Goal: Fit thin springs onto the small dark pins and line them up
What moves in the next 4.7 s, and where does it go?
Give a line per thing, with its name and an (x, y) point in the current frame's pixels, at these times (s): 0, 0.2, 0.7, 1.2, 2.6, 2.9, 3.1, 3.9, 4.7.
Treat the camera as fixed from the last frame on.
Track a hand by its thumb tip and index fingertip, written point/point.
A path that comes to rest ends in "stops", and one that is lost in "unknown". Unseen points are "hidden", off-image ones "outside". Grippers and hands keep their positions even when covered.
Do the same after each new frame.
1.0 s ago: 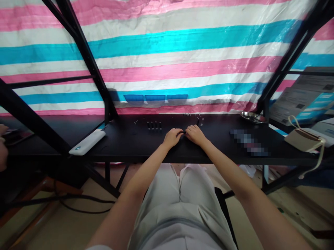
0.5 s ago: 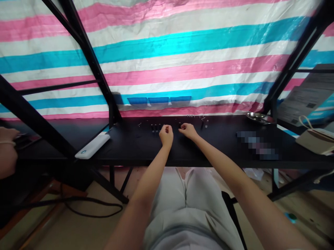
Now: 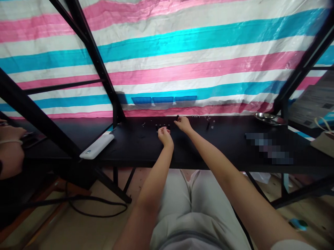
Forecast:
small dark pin: (177, 118) (173, 129) stops
small dark pin: (208, 126) (208, 126) (208, 126) (208, 126) (189, 132) (194, 135) (195, 133) (196, 136) (194, 136)
thin silver spring: (212, 126) (212, 126) (212, 126) (213, 129) (197, 134) (197, 134) (197, 133) hidden hidden
left hand: (164, 129)/(166, 128) (165, 129)/(166, 129) (167, 128)/(168, 129) (183, 131)/(184, 130) (191, 134)/(193, 132) (194, 136)/(196, 134) stops
right hand: (175, 124)/(176, 124) (173, 131)/(174, 131) (177, 134)/(177, 133) (209, 136)/(210, 134) (197, 135)/(196, 135) (198, 135)/(196, 136) (199, 134)/(198, 136) (200, 136)/(197, 136) (196, 139)/(193, 134)

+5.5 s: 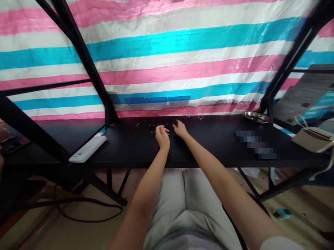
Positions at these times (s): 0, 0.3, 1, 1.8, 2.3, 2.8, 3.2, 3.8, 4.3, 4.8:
small dark pin: (176, 124) (173, 128) (174, 127) (174, 127) (174, 127) (174, 127) (176, 128) (183, 131) stops
thin silver spring: hidden hidden (174, 131) (174, 131) (174, 131) (174, 131) (179, 131) (187, 132) stops
left hand: (162, 127)/(165, 128) (163, 127)/(166, 128) (188, 142)/(190, 137) (189, 142)/(189, 136) (189, 144)/(189, 137) (175, 127)/(179, 120) (174, 128)/(179, 130) (181, 131)/(183, 130) (182, 131)/(183, 130) (185, 135)/(185, 132)
right hand: (174, 125)/(174, 124) (172, 131)/(173, 130) (193, 138)/(192, 134) (195, 139)/(194, 134) unknown

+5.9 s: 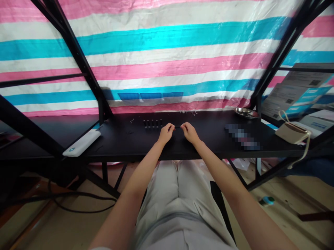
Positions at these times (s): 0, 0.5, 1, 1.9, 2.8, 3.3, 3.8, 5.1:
small dark pin: (175, 127) (174, 125) (173, 125) (173, 126) (172, 125) (175, 129) (179, 126) (194, 121)
thin silver spring: (180, 126) (179, 125) (179, 125) (179, 126) (179, 126) (179, 129) hidden (197, 121)
right hand: (182, 126)/(182, 129) (182, 126)/(181, 126) (183, 126)/(182, 124) (180, 128)/(178, 126) (181, 128)/(181, 127) (179, 130)/(177, 129) (180, 129)/(180, 128) (196, 124)/(197, 124)

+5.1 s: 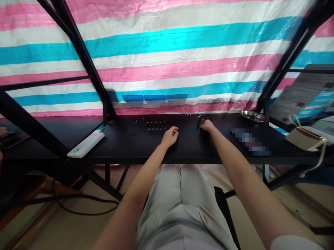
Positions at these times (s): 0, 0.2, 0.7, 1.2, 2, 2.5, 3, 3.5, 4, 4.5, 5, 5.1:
small dark pin: (164, 124) (164, 124) (170, 126) (177, 128) (182, 132) (178, 130) (182, 133) (184, 133) (196, 128) (198, 124) stops
thin silver spring: (164, 128) (164, 128) (174, 129) (183, 130) (187, 132) (184, 133) hidden hidden hidden hidden (201, 124) (202, 125)
left hand: (177, 133)/(179, 130) (174, 132)/(176, 127) (167, 129)/(165, 120) (177, 126)/(179, 126) (182, 131)/(182, 134) (179, 130)/(178, 130) (183, 135)/(182, 134) stops
right hand: (201, 127)/(201, 127) (201, 130)/(202, 129) (192, 131)/(191, 132) (186, 132)/(185, 130) (189, 131)/(187, 133) (185, 134)/(186, 133) (186, 135)/(183, 133) (185, 136)/(182, 134) (196, 129)/(196, 130) (199, 126)/(199, 126) (199, 127)/(199, 128) (200, 128)/(200, 129)

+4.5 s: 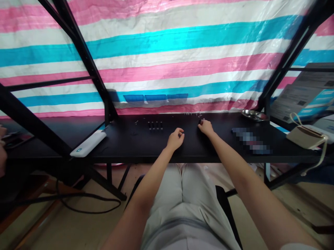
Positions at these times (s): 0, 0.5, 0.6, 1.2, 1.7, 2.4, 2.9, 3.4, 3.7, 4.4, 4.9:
small dark pin: (162, 125) (162, 125) (162, 125) (162, 125) (162, 125) (171, 128) (178, 130) stops
thin silver spring: (162, 128) (162, 128) (162, 128) (162, 128) (162, 128) (174, 129) (183, 129) stops
left hand: (183, 135)/(183, 132) (183, 135)/(184, 132) (183, 135)/(184, 132) (183, 136)/(184, 133) (183, 135)/(184, 132) (163, 126)/(163, 123) (177, 129)/(177, 127) (179, 130)/(179, 129) (178, 130)/(179, 130) (177, 127)/(177, 134) (177, 127)/(177, 134)
right hand: (199, 125)/(199, 125) (200, 126)/(200, 127) (201, 127)/(201, 128) (202, 128)/(204, 127) (198, 131)/(198, 131) (191, 131)/(193, 135) (186, 131)/(185, 128) (186, 132)/(184, 132) stops

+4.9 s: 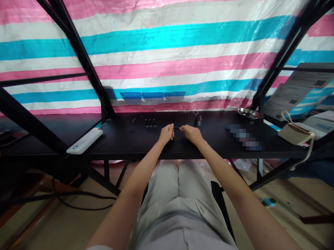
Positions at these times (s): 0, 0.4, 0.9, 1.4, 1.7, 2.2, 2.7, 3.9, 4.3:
small dark pin: (175, 128) (173, 128) (171, 128) (179, 131) (187, 126) (196, 122) (196, 125) stops
thin silver spring: (180, 128) (181, 128) (181, 127) hidden hidden hidden (199, 125) stops
left hand: (173, 124)/(173, 132) (173, 124)/(173, 131) (173, 127)/(173, 127) (179, 134)/(179, 131) stops
right hand: (182, 129)/(180, 129) (182, 129)/(182, 126) (185, 129)/(184, 129) (181, 133)/(179, 133) (187, 128)/(187, 128) (195, 125)/(196, 126) (199, 126)/(199, 126) (199, 127)/(201, 128) (196, 129)/(198, 131)

